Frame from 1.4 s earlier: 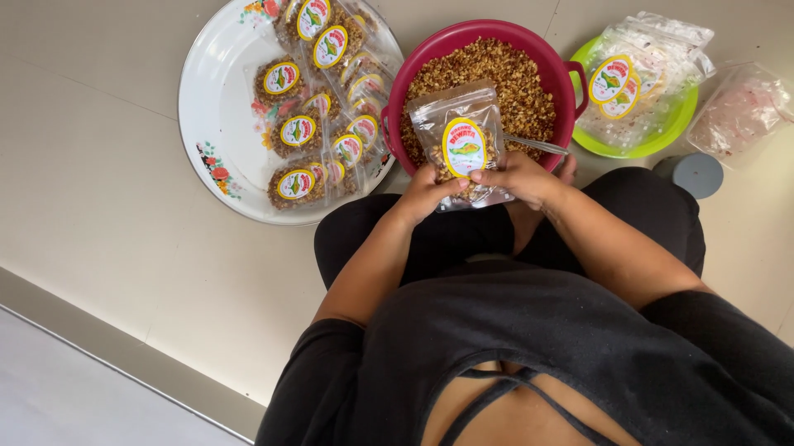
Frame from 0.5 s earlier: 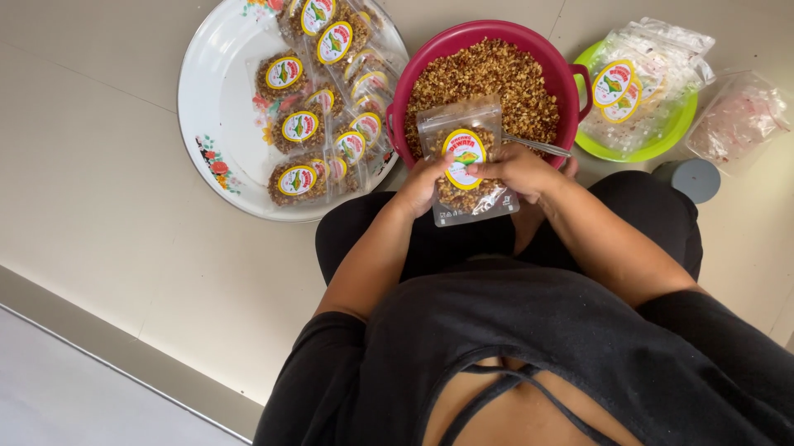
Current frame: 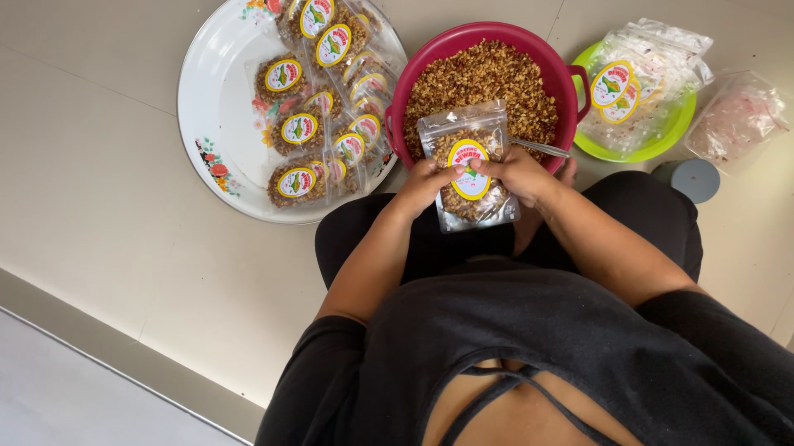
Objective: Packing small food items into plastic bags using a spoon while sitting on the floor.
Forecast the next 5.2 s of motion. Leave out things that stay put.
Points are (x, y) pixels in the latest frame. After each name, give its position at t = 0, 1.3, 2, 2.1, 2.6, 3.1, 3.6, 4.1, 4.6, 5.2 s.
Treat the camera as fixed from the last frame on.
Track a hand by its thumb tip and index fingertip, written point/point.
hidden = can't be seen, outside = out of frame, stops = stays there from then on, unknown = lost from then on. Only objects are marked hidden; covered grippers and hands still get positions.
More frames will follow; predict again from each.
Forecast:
clear filled snack pouch with yellow oval label: (469, 166) (471, 141) (463, 135) (465, 135) (466, 140) (469, 155) (470, 165) (471, 166) (474, 177) (477, 177)
left hand: (480, 168)/(464, 187) (473, 175)/(466, 164) (465, 175)/(454, 145) (465, 174)/(454, 144) (465, 170)/(456, 143) (466, 163)/(465, 162) (468, 157)/(465, 170) (458, 148)/(462, 163) (465, 156)/(463, 157) (464, 156)/(469, 159)
right hand: (465, 160)/(467, 163) (480, 137)/(473, 138) (467, 172)/(469, 156) (467, 174)/(469, 161) (469, 160)/(470, 162) (472, 156)/(471, 164) (468, 159)/(472, 169) (465, 156)/(471, 169) (472, 153)/(474, 161) (475, 149)/(476, 152)

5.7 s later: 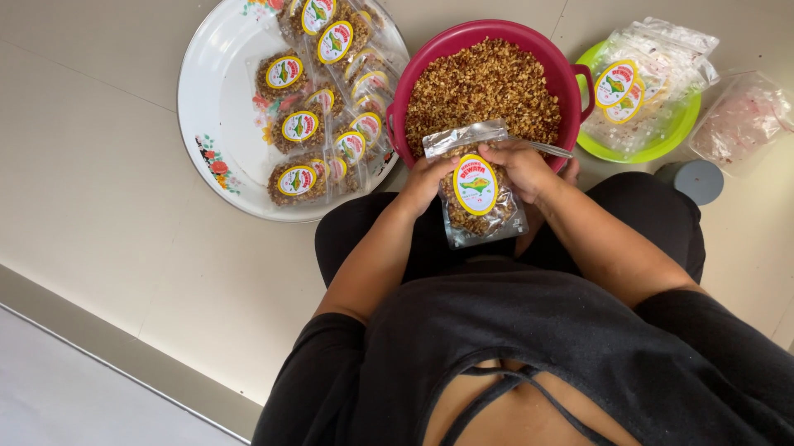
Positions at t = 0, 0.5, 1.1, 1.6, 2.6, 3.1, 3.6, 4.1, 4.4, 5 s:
clear filled snack pouch with yellow oval label: (475, 183) (480, 178) (473, 153) (467, 135) (461, 130) (461, 128) (464, 131) (462, 138) (472, 150) (470, 151)
left hand: (463, 159)/(468, 166) (470, 165)/(471, 166) (470, 174)/(469, 155) (471, 173)/(460, 142) (467, 172)/(455, 143) (468, 172)/(454, 143) (471, 171)/(458, 144) (467, 183)/(452, 148) (475, 193)/(463, 151) (473, 194)/(462, 153)
right hand: (476, 146)/(479, 159) (477, 138)/(482, 152) (468, 141)/(471, 147) (471, 162)/(474, 155) unknown

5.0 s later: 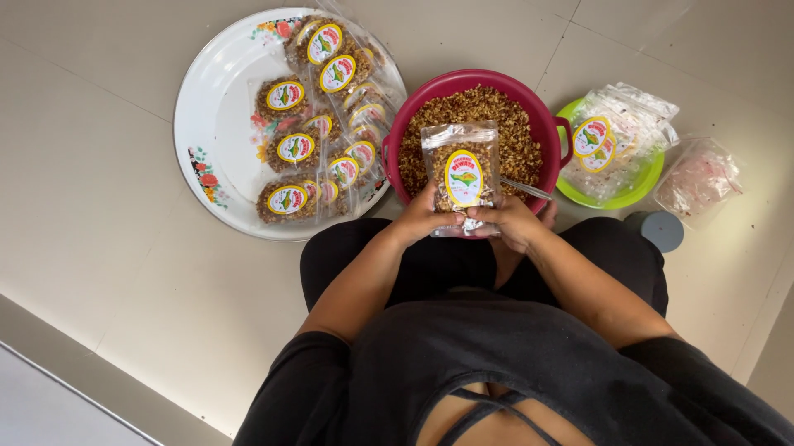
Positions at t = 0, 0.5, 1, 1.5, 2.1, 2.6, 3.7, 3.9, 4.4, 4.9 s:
clear filled snack pouch with yellow oval label: (463, 178) (471, 187) (472, 202) (474, 211) (472, 216) (473, 219) (472, 222) (470, 222) (472, 218) (476, 212)
left hand: (463, 219)/(454, 180) (463, 209)/(463, 192) (468, 211)/(467, 205) (478, 203)/(460, 220) (477, 197)/(447, 219) (478, 198)/(447, 219) (463, 200)/(468, 194) (464, 199)/(469, 193) (461, 195)/(468, 192) (472, 218)/(475, 206)
right hand: (463, 209)/(467, 203) (467, 210)/(468, 204) (472, 203)/(472, 206) (471, 205)/(470, 205) (471, 199)/(470, 207) (474, 196)/(472, 205) (471, 199)/(469, 206) (470, 199)/(468, 199) (480, 188)/(472, 194) (484, 181)/(479, 188)

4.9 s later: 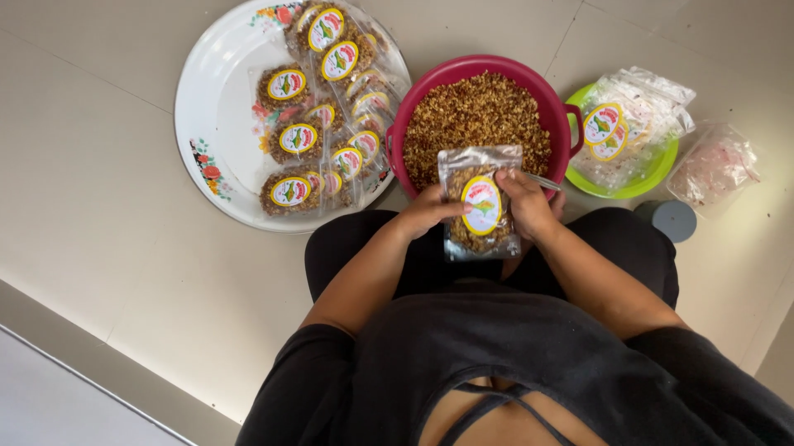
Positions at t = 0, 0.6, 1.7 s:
clear filled snack pouch with yellow oval label: (481, 203) (470, 181) (493, 174)
left hand: (477, 209)/(480, 196) (464, 199)/(460, 173) (456, 199)/(457, 164)
right hand: (490, 171)/(484, 178) (479, 186)/(477, 184) (528, 160)/(517, 147)

